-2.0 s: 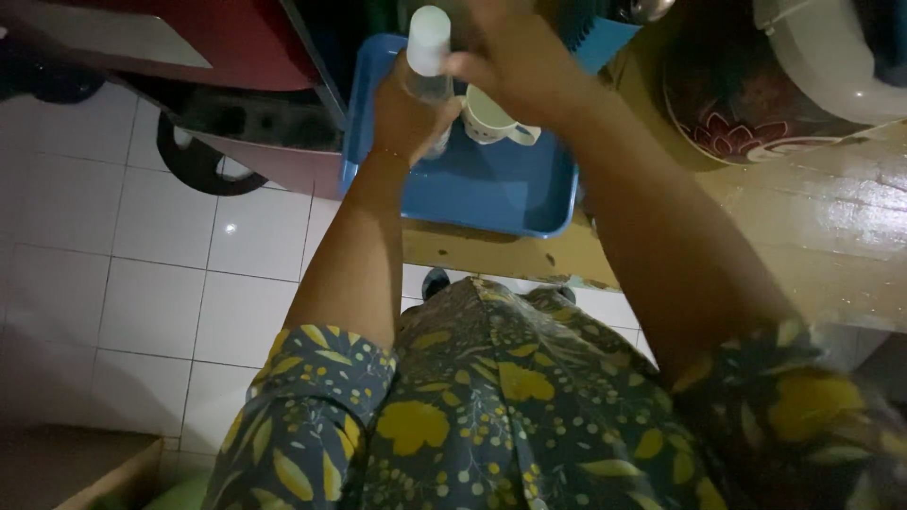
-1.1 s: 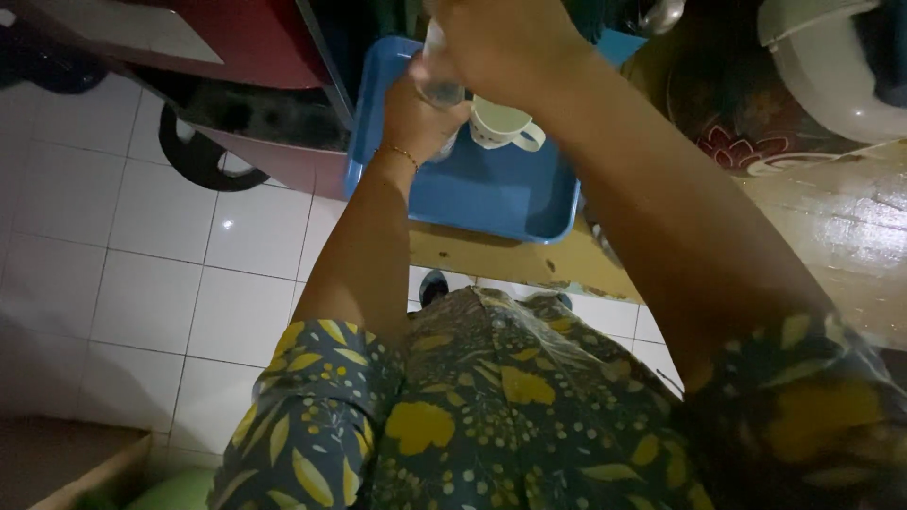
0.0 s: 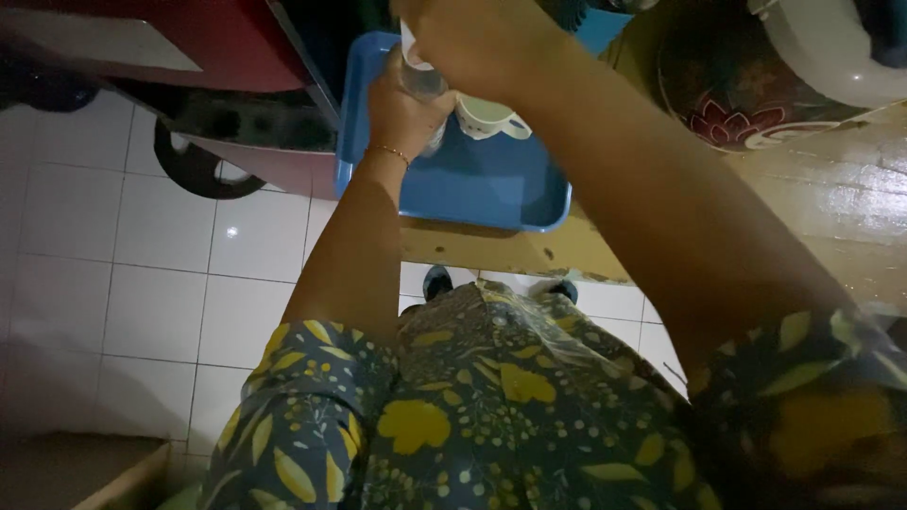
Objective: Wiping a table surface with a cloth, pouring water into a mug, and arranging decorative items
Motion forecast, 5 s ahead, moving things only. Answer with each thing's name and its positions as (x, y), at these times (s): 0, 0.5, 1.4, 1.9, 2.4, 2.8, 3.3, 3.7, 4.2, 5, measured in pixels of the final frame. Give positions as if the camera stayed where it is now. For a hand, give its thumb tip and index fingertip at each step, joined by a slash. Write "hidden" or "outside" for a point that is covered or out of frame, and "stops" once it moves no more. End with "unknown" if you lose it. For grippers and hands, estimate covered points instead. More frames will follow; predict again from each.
clear bottle with white cap: (422, 81) (437, 79) (435, 87) (429, 80) (405, 88) (397, 89) (516, 122) (705, 192) (859, 221) (874, 187)
blue plastic tray: (458, 144) (458, 144) (458, 144) (458, 144) (463, 132) (468, 142) (571, 199) (735, 291) (854, 313) (869, 247)
white mug: (483, 115) (483, 115) (483, 115) (483, 115) (490, 91) (497, 102) (630, 175) (838, 297) outside outside
left hand: (457, 87)/(434, 52) (467, 95)/(432, 51) (461, 94)/(435, 54) (462, 98)/(429, 44) (454, 94)/(413, 57) (458, 93)/(418, 50) (628, 166)/(605, 134) (895, 311)/(892, 264) outside outside
right hand: (455, 30)/(438, 44) (424, 39)/(406, 9) (446, 30)/(441, 25) (528, 31)/(538, 6) (575, 192)/(570, 174) (568, 190)/(566, 186) (669, 260)/(666, 269) (830, 390)/(816, 387) outside/(898, 419) outside

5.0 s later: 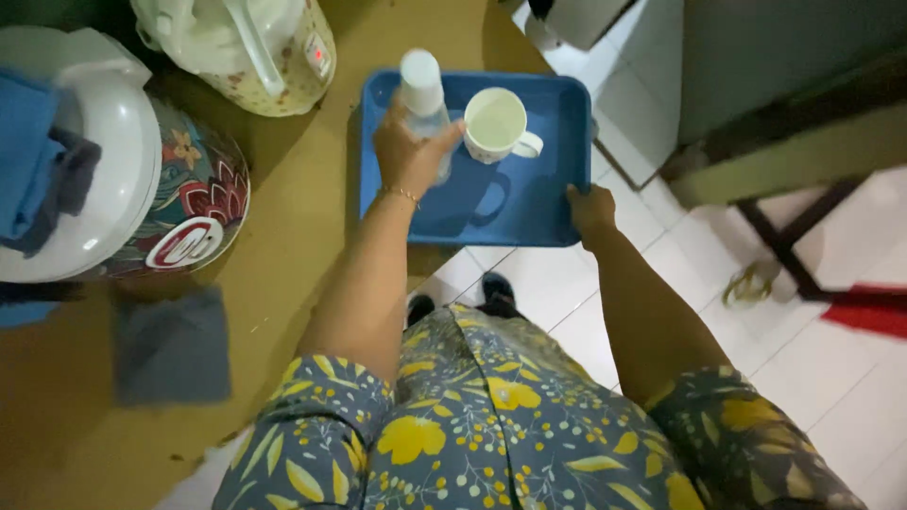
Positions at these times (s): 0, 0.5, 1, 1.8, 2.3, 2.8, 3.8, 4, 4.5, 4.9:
blue plastic tray: (475, 160) (479, 144) (454, 149) stops
white mug: (495, 125) (498, 103) (487, 143) hidden hidden hidden hidden hidden hidden hidden
gray cloth: (172, 346) (172, 346) (172, 346) (119, 333) (127, 356) outside outside (73, 410) (40, 439) (224, 296)
left hand: (464, 124)/(422, 92) (478, 122)/(424, 87) (402, 209)/(335, 196) (178, 455)/(148, 453) outside outside (45, 508)/outside (84, 477)/(20, 474) (13, 509)/(5, 483) outside/(4, 478)
right hand: (569, 186)/(573, 200) (572, 122)/(596, 129) (420, 234)/(415, 208) (177, 339)/(152, 303) (132, 364)/(110, 328) outside outside/(12, 505) (101, 405)/(100, 382) (84, 459)/(53, 438) (226, 296)/(237, 263)

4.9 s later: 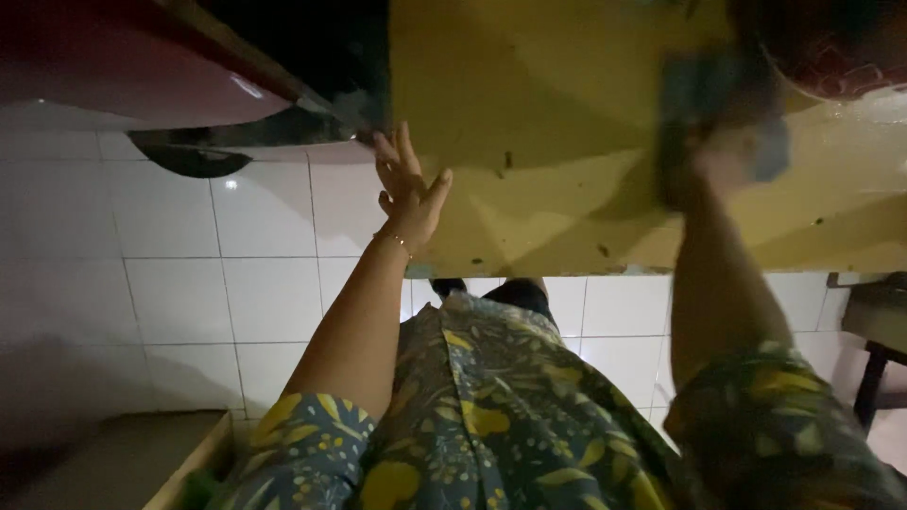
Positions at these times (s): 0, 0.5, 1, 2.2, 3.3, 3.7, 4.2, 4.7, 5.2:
gray cloth: (720, 127) (463, 164) (698, 166) (511, 143) (734, 85) (728, 98) (733, 116) stops
blue utensil holder with utensils: hidden hidden hidden hidden outside outside (621, 101) (631, 132) (618, 133)
bunch of metal spoons: hidden hidden hidden hidden outside (636, 64) (538, 137) (539, 140) (548, 150)
teal plastic rice paddle: hidden hidden hidden hidden hidden outside outside outside (714, 48)
left hand: (448, 173)/(402, 126) (436, 160)/(394, 118) (435, 157)/(393, 116) (446, 157)/(390, 116) outside (633, 68)/(609, 37) (545, 141)/(532, 123) (575, 163)/(531, 105) (543, 170)/(530, 157)
right hand: (681, 122)/(730, 102) (434, 224)/(435, 165) (646, 163)/(700, 152) (482, 191)/(510, 178) (668, 110)/(716, 59) (660, 116)/(711, 61) (637, 135)/(646, 125) (584, 150)/(590, 146) (576, 165)/(580, 166)

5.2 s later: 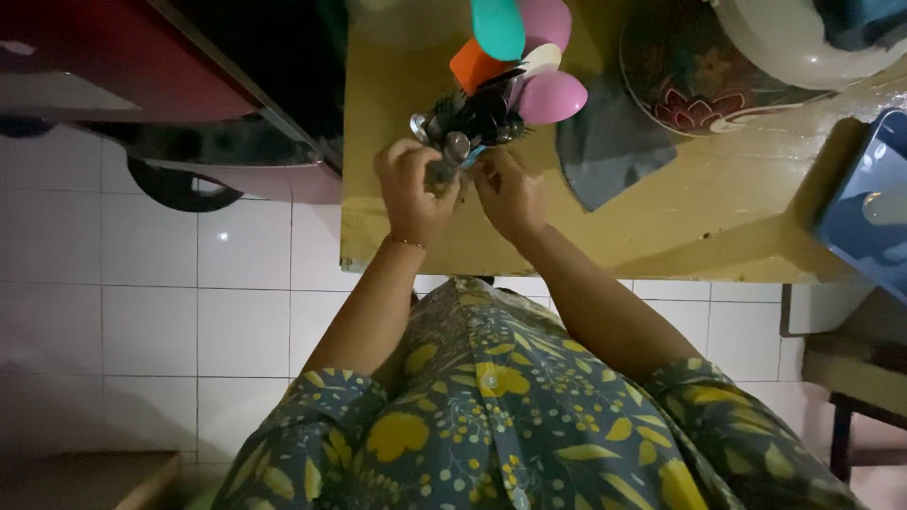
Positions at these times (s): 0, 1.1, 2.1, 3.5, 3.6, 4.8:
bunch of metal spoons: (442, 142) (437, 128) (438, 138) (446, 136) (447, 137) (439, 120)
left hand: (454, 169)/(436, 153) (436, 116)/(417, 84) (446, 165)/(442, 120) (466, 183)/(469, 126) (471, 176)/(471, 129) (447, 116)/(448, 111)
right hand: (479, 166)/(481, 166) (493, 126)/(479, 118) (490, 132)/(473, 127) (513, 130)/(497, 128) (504, 136)/(487, 135) (507, 143)/(496, 151)

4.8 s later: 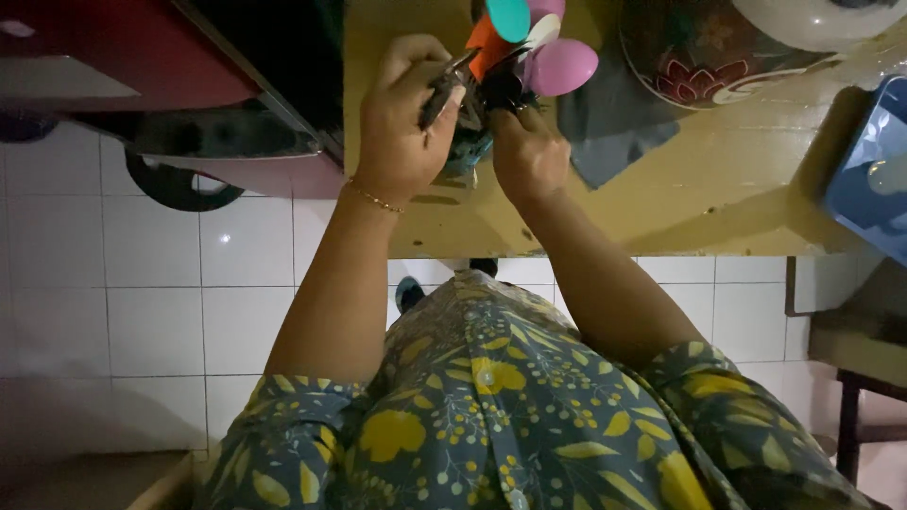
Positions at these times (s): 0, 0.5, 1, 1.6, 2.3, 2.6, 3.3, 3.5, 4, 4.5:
bunch of metal spoons: (446, 89) (438, 80) (437, 93) (447, 123) (476, 148) (460, 149) (471, 142) stops
left hand: (455, 82)/(455, 79) (444, 75)/(443, 72) (448, 80)/(449, 72) (452, 114)/(450, 108) (473, 147)/(471, 134) (475, 178)/(457, 111) (443, 135)/(436, 145) (450, 121)/(443, 131) (456, 74)/(437, 107) (485, 97)/(475, 114)
right hand: (512, 119)/(501, 127) (488, 127)/(477, 132) (547, 88)/(537, 84) (497, 137)/(498, 144) (521, 114)/(506, 121) (513, 116)/(500, 119) (473, 112)/(480, 116) (492, 62)/(478, 73) (514, 66)/(540, 76) (522, 70)/(541, 72)

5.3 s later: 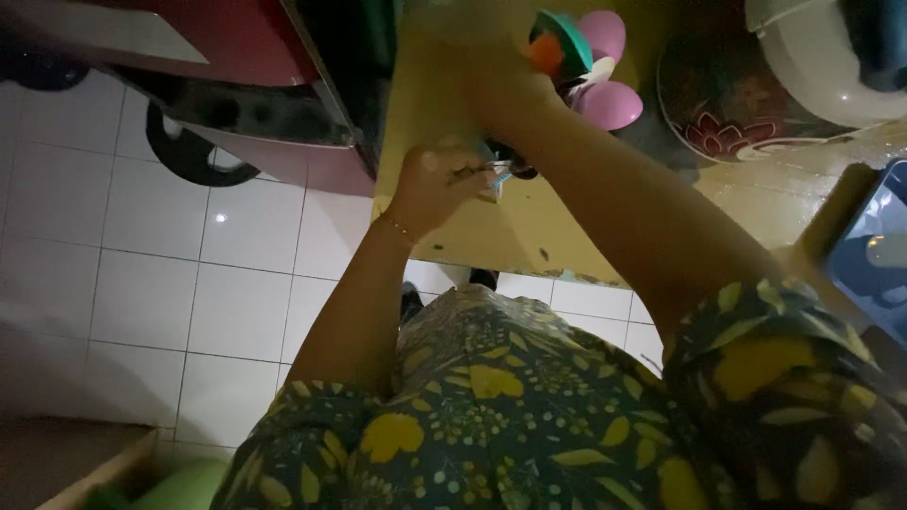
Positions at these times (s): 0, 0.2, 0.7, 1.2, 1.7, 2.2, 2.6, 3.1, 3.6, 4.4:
blue utensil holder with utensils: (516, 153) (516, 153) (516, 153) (516, 153) (516, 153) (516, 153) (552, 116) (542, 134) (614, 238) (893, 256)
bunch of metal spoons: (522, 164) (522, 164) (522, 164) (522, 164) (522, 164) (522, 164) (529, 138) (508, 148) (581, 221) (906, 241)
teal plastic rice paddle: (570, 40) (570, 40) (570, 40) (570, 40) (570, 40) (569, 30) (577, 55) (547, 85) (660, 234) outside
left hand: (493, 174)/(486, 181) (489, 173)/(484, 174) (503, 140)/(487, 148) (489, 171)/(473, 123) (498, 173)/(483, 95) (464, 158)/(456, 140) (532, 186)/(495, 137) (512, 177)/(494, 188) (561, 234)/(542, 224) (766, 252)/(784, 211)
right hand: (485, 86)/(483, 86) (503, 108)/(504, 114) (542, 91)/(539, 89) (563, 104)/(559, 92) (635, 92)/(635, 90) (603, 51)/(610, 35) (634, 84)/(647, 58) (569, 190)/(581, 173) (637, 261)/(663, 249) (835, 288)/(841, 284)

